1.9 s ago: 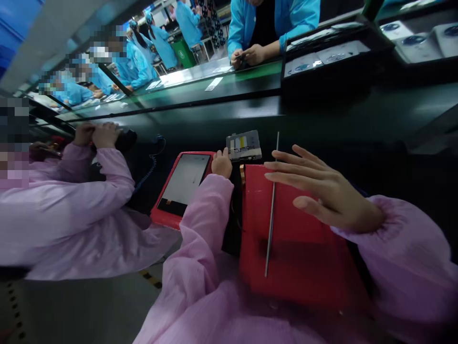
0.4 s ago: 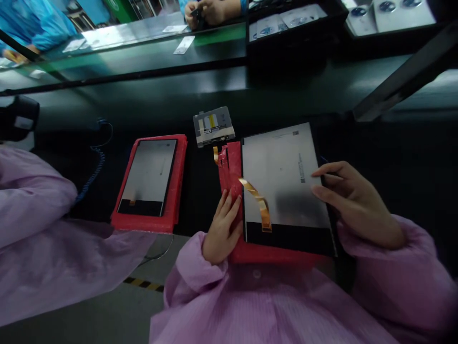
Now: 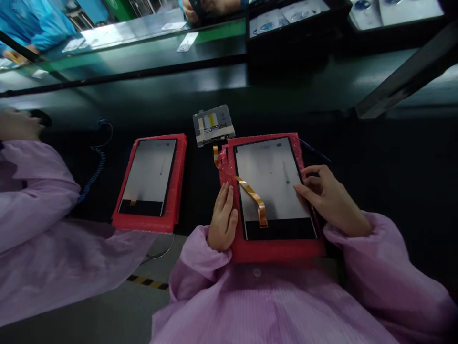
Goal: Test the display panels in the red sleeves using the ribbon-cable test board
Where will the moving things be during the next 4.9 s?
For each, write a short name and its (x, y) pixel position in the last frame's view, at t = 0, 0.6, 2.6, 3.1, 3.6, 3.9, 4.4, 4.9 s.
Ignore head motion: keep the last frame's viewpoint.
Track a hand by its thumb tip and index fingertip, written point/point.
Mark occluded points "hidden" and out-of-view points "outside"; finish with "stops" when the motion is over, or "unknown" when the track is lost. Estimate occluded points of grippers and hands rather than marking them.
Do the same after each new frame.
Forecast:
display panel with silver back: (149, 176) (149, 176) (151, 192) (141, 215) (201, 201) (259, 201) (264, 193) (264, 190)
red bubble-wrap sleeve: (149, 183) (149, 183) (157, 196) (151, 220) (217, 222) (267, 213) (270, 204) (268, 197)
orange ribbon cable: (248, 188) (247, 188) (217, 195) stops
blue pen: (315, 151) (315, 151) (315, 151) (315, 151) (315, 151) (315, 151) (315, 151) (335, 134)
left hand: (236, 211)/(235, 188) (245, 214)/(241, 189) (130, 234)/(138, 228) (122, 247)/(128, 244) (208, 247)/(199, 221) (248, 250)/(225, 214) (246, 243)/(229, 214) (242, 236)/(230, 213)
right hand: (295, 185)/(299, 177) (268, 227)/(262, 229) (299, 191)/(292, 187) (301, 190)/(293, 186) (273, 236)/(251, 211) (291, 199)/(284, 182) (293, 183)/(290, 174) (332, 136)/(328, 149)

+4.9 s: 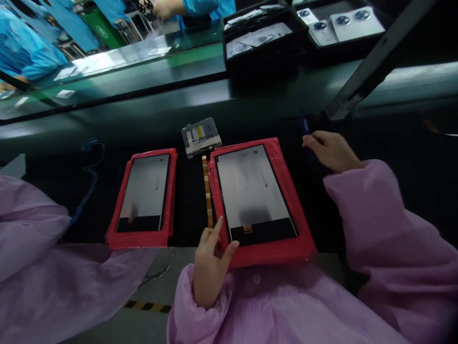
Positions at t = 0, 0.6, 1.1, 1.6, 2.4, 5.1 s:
blue pen: (307, 136) (293, 267) (334, 211) (294, 229) (299, 257) (297, 155)
blue pen cap: hidden (252, 276) (235, 273) (239, 288) (248, 280) hidden
left hand: (234, 239)/(222, 218) (261, 287)/(256, 285) (235, 282)/(240, 286) (244, 299)/(248, 286) (256, 297)/(260, 272) (191, 243)/(200, 258)
right hand: (305, 138)/(305, 149) (256, 275)/(265, 280) (312, 206)/(307, 203) (261, 218)/(269, 230) (265, 265)/(273, 269) (290, 167)/(295, 176)

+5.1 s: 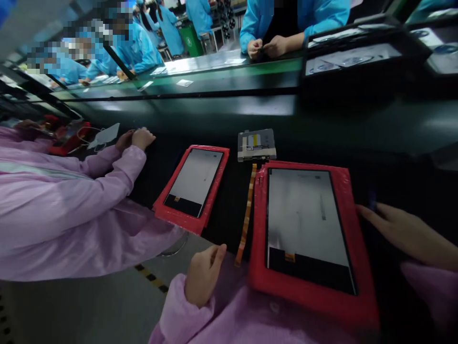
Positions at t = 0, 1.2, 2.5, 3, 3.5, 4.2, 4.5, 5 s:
orange ribbon cable: (248, 213) (248, 213) (267, 146) (294, 174) (294, 176) (274, 190) (276, 201) (274, 205)
blue pen: (372, 197) (355, 185) stops
left hand: (225, 243)/(227, 261) (252, 264)/(245, 274) (262, 227)/(261, 214) (263, 208)/(262, 202) (257, 208)/(258, 203) (283, 270)/(285, 254) (285, 270)/(281, 256) (283, 272)/(281, 262)
right hand: (358, 208)/(360, 220) (302, 203)/(296, 201) (268, 150)/(267, 159) (290, 191)/(291, 207) (288, 197)/(286, 204) (284, 225)/(288, 224) (286, 240)/(292, 238) (283, 244)/(293, 245)

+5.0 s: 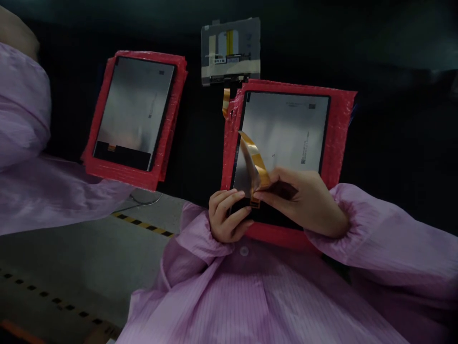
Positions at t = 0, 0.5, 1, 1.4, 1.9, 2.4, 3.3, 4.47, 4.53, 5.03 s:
display panel with silver back: (281, 153) (281, 153) (281, 153) (281, 153) (281, 153) (281, 153) (281, 153) (282, 166) (282, 166) (296, 157)
orange ribbon cable: (250, 148) (248, 147) (244, 151) (241, 153) (235, 152) (236, 146) stops
left hand: (251, 220)/(250, 210) (250, 221)/(251, 210) (250, 222)/(251, 211) (250, 221)/(256, 208) (249, 216)/(258, 206) (245, 221)/(257, 205) (205, 61)/(208, 42) (233, 191)/(246, 173) (232, 192)/(247, 172) (231, 191)/(243, 168)
right hand: (255, 194)/(266, 194) (254, 194)/(264, 194) (257, 197)/(260, 204) (256, 199)/(258, 206) (255, 200)/(251, 208) (257, 198)/(257, 207) (336, 199)/(339, 189) (319, 204)/(319, 187) (323, 206)/(321, 189) (331, 206)/(343, 170)

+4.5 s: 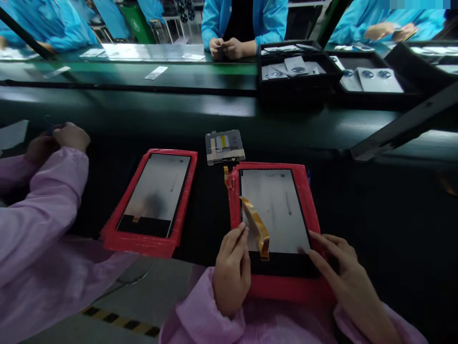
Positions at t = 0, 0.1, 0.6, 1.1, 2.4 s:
display panel with silver back: (276, 220) (276, 219) (283, 214) hidden (258, 184)
left hand: (244, 248)/(251, 229) (243, 249)/(252, 229) (242, 248)/(249, 226) (218, 236)/(227, 226) (171, 182)/(185, 185)
right hand: (311, 249)/(307, 233) (314, 250)/(309, 235) (311, 249)/(311, 222) unknown

